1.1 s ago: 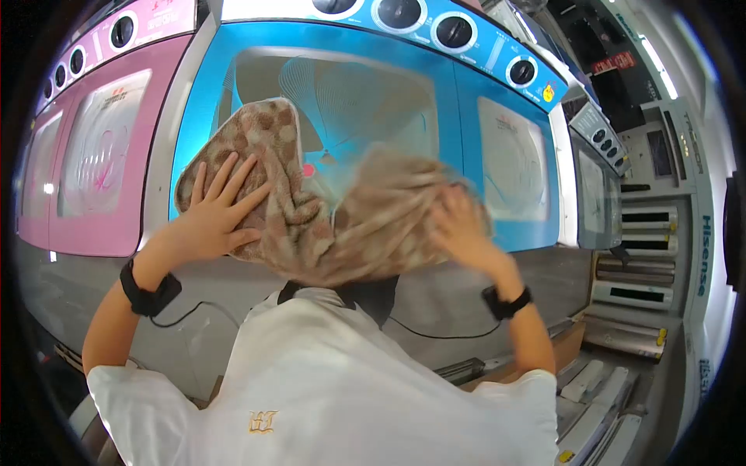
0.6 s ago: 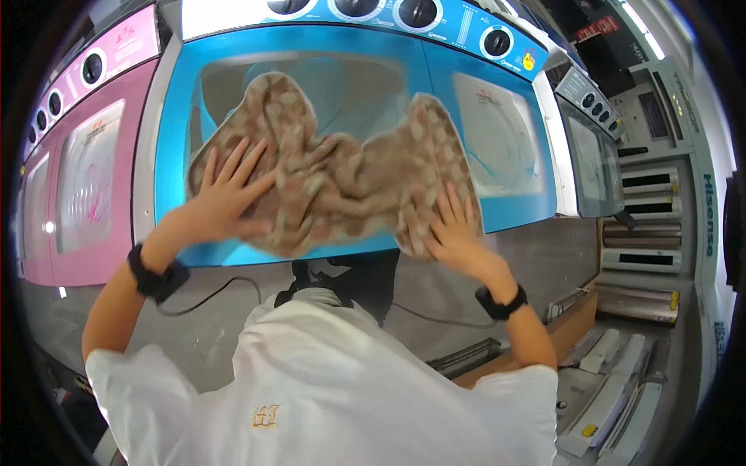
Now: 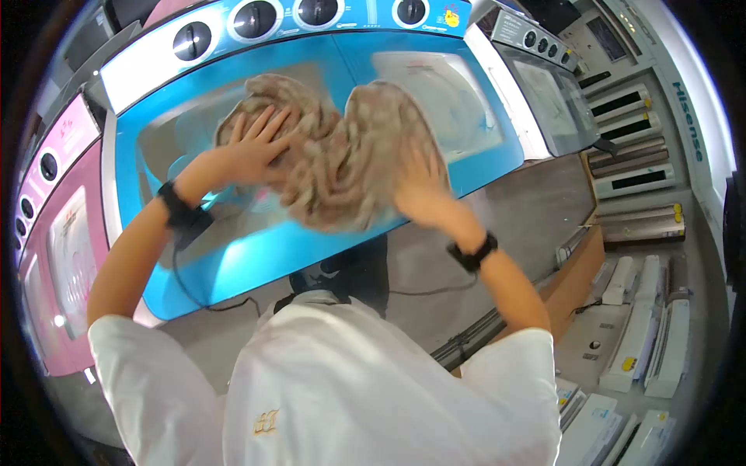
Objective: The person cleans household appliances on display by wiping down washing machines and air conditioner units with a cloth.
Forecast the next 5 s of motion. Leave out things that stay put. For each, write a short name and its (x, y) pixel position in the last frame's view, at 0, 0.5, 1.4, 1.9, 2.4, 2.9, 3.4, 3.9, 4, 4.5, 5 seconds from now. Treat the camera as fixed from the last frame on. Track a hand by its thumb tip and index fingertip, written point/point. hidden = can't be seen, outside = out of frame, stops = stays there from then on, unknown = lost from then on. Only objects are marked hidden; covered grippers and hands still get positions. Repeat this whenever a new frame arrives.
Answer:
brown polka-dot cloth: (335, 163) (395, 110) (426, 84) (458, 147) (531, 176) (569, 142) (569, 125) (570, 109) (572, 106) (574, 113) (581, 126)
left hand: (284, 186)/(293, 139) (359, 112)/(362, 77) (388, 75)/(395, 51) (418, 174)/(424, 146) (527, 201)/(525, 190) (558, 149)/(560, 138) (572, 143)/(572, 127) (571, 119)/(563, 98) (577, 114)/(568, 94) (567, 108)/(566, 107) (571, 116)/(569, 103)
right hand: (395, 190)/(394, 155) (458, 120)/(465, 101) (458, 92)/(462, 73) (487, 159)/(489, 151) (540, 177)/(538, 172) (585, 150)/(584, 143) (580, 128)/(578, 119) (583, 115)/(584, 105) (578, 114)/(578, 103) (585, 119)/(586, 108) (592, 138)/(592, 125)

